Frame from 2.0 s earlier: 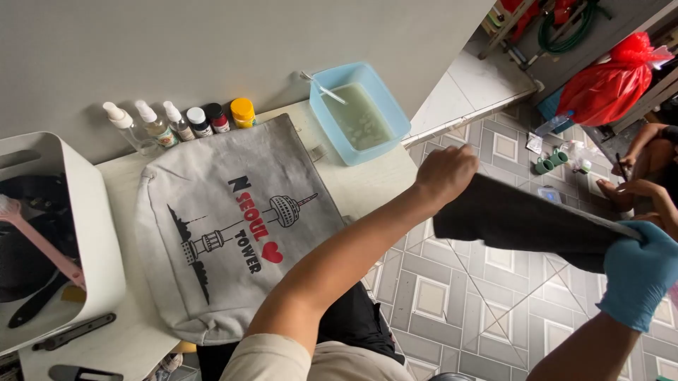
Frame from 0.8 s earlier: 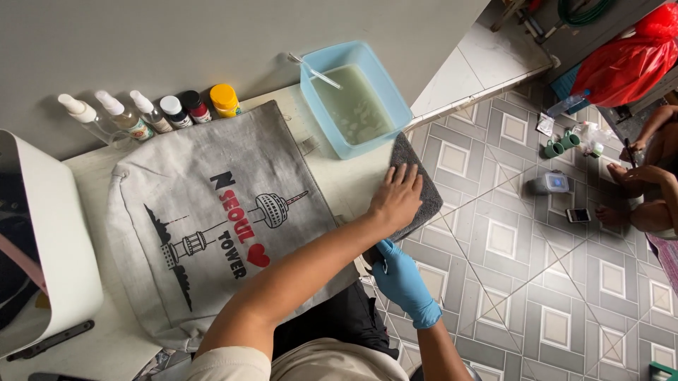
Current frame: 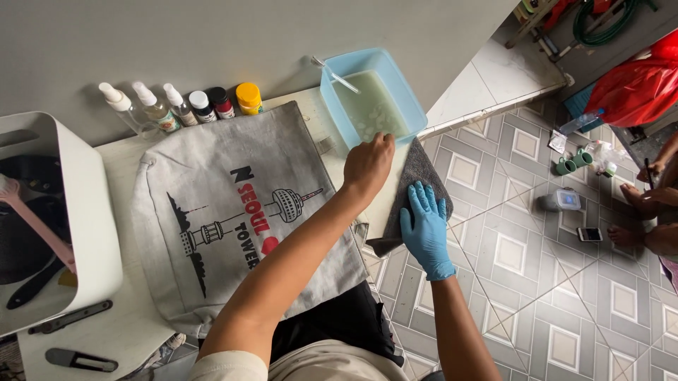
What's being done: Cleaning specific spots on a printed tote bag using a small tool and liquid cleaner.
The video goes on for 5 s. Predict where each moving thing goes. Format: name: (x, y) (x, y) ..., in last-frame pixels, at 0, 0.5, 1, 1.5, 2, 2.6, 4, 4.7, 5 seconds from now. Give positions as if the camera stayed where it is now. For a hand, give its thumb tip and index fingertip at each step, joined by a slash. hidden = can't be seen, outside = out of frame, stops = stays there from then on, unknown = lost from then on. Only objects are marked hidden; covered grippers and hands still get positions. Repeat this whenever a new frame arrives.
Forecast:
dark gray cloth: (420, 185) (421, 187) (430, 202) stops
light blue plastic tub: (372, 101) (382, 109) stops
left hand: (381, 147)/(383, 148) (390, 156)/(394, 158) (328, 170)/(333, 151) (200, 155)/(209, 152) (197, 153)/(207, 151) (195, 153)/(201, 144) (196, 150)/(206, 144) stops
right hand: (401, 213)/(409, 187) (397, 209)/(407, 183) (396, 212)/(402, 189) (334, 195)/(327, 180) (334, 196)/(326, 184) (334, 195)/(326, 184) (283, 181)/(257, 159) (273, 163)/(269, 137) (268, 176)/(241, 155)

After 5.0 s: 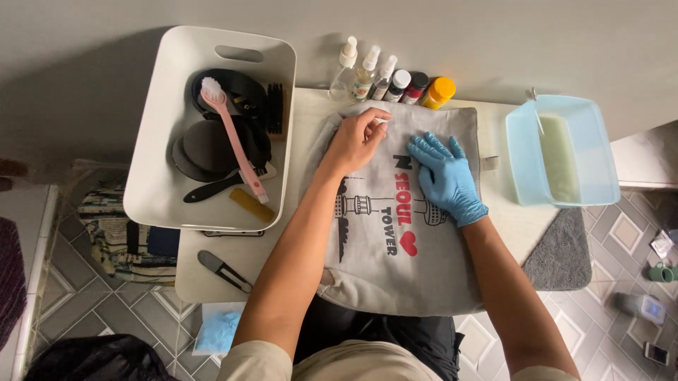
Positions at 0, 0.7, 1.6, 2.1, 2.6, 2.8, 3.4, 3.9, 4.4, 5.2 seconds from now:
small white toothbrush: (537, 113) (537, 113) (537, 113) (537, 113) (537, 113) (537, 113) (537, 113) (537, 113) (537, 113) (522, 115)
left hand: (384, 127)/(390, 121) (383, 129)/(389, 125) (380, 132)/(386, 130) (390, 133)/(395, 128) (449, 140)/(438, 151) (448, 139)/(438, 154) (448, 163)/(461, 145) (438, 158)/(455, 145) (377, 137)/(395, 123) (377, 131)/(392, 119)
right hand: (423, 171)/(407, 144) (419, 178)/(408, 147) (461, 153)/(469, 136) (460, 157)/(460, 144) (452, 153)/(457, 141) (460, 150)/(459, 144) (495, 151)/(498, 122) (473, 152)/(464, 132) (472, 155)/(463, 138) (530, 140)/(533, 125)

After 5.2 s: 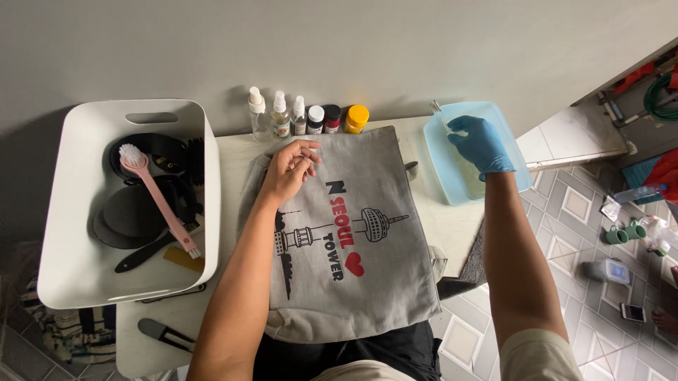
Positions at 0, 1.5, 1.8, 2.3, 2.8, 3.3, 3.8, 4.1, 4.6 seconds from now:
small white toothbrush: (443, 117) (395, 155) (399, 155) (395, 145) (403, 160) (397, 146) (403, 164) (405, 168) (399, 155)
right hand: (453, 139)/(453, 126) (406, 176)/(397, 161) (407, 171)/(401, 155) (405, 164)/(397, 149) (416, 177)/(406, 162) (406, 166)/(400, 152) (413, 179)/(404, 166) (415, 191)/(408, 174) (409, 175)/(402, 160)

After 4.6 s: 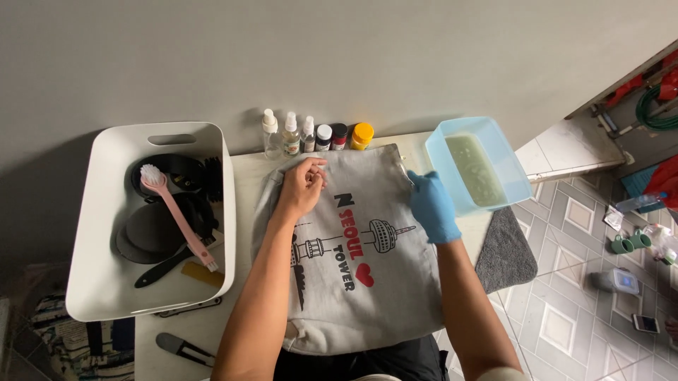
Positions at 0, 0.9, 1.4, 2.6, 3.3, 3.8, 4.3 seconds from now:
small white toothbrush: (405, 168) (395, 156) (396, 174) (407, 182) (400, 168) (392, 164) (398, 157)
right hand: (414, 187)/(407, 173) (404, 174)/(398, 162) (406, 190)/(399, 178) (415, 200)/(409, 186) (411, 187)/(403, 174) (400, 185)/(397, 168) (402, 176)/(401, 161)

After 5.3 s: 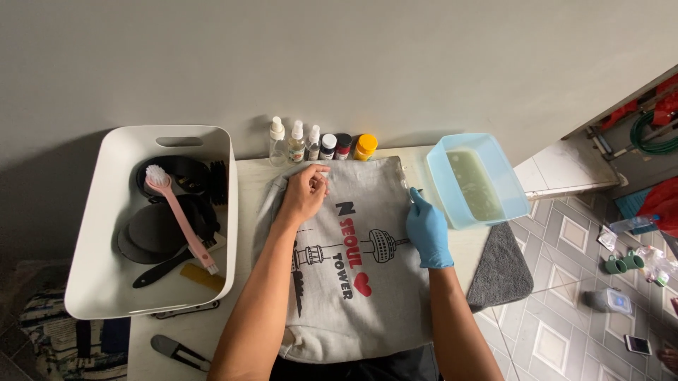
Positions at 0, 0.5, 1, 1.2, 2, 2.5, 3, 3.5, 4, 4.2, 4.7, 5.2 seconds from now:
small white toothbrush: (408, 188) (410, 181) (409, 184) (417, 201) (407, 183) (407, 190) (405, 195) (409, 204) (410, 197) (406, 170) (404, 174) (401, 176)
right hand: (413, 206)/(411, 190) (417, 195)/(413, 180) (416, 199)/(412, 184) (427, 227)/(424, 210) (416, 201)/(409, 187) (418, 205)/(411, 192) (416, 212)/(410, 200) (421, 218)/(416, 206) (426, 215)/(419, 202) (414, 189)/(410, 175) (411, 194)/(407, 180) (404, 198)/(402, 181)

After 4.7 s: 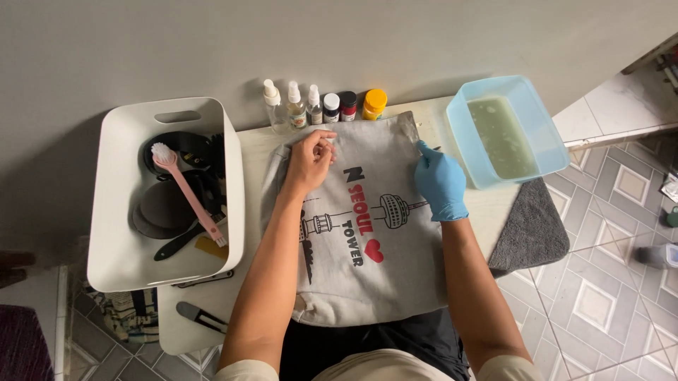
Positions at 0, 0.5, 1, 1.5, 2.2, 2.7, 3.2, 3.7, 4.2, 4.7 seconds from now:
small white toothbrush: (415, 139) (412, 141) (411, 138) (409, 139) (408, 141) (412, 138) (417, 140) (410, 139) (403, 136) (424, 156)
right hand: (423, 161)/(420, 145) (416, 165)/(415, 146) (414, 165)/(414, 145) (414, 164)/(412, 145) (413, 167)/(413, 147) (419, 164)/(419, 142) (419, 163)/(420, 144) (418, 160)/(414, 145) (411, 154)/(408, 142) (438, 177)/(432, 161)

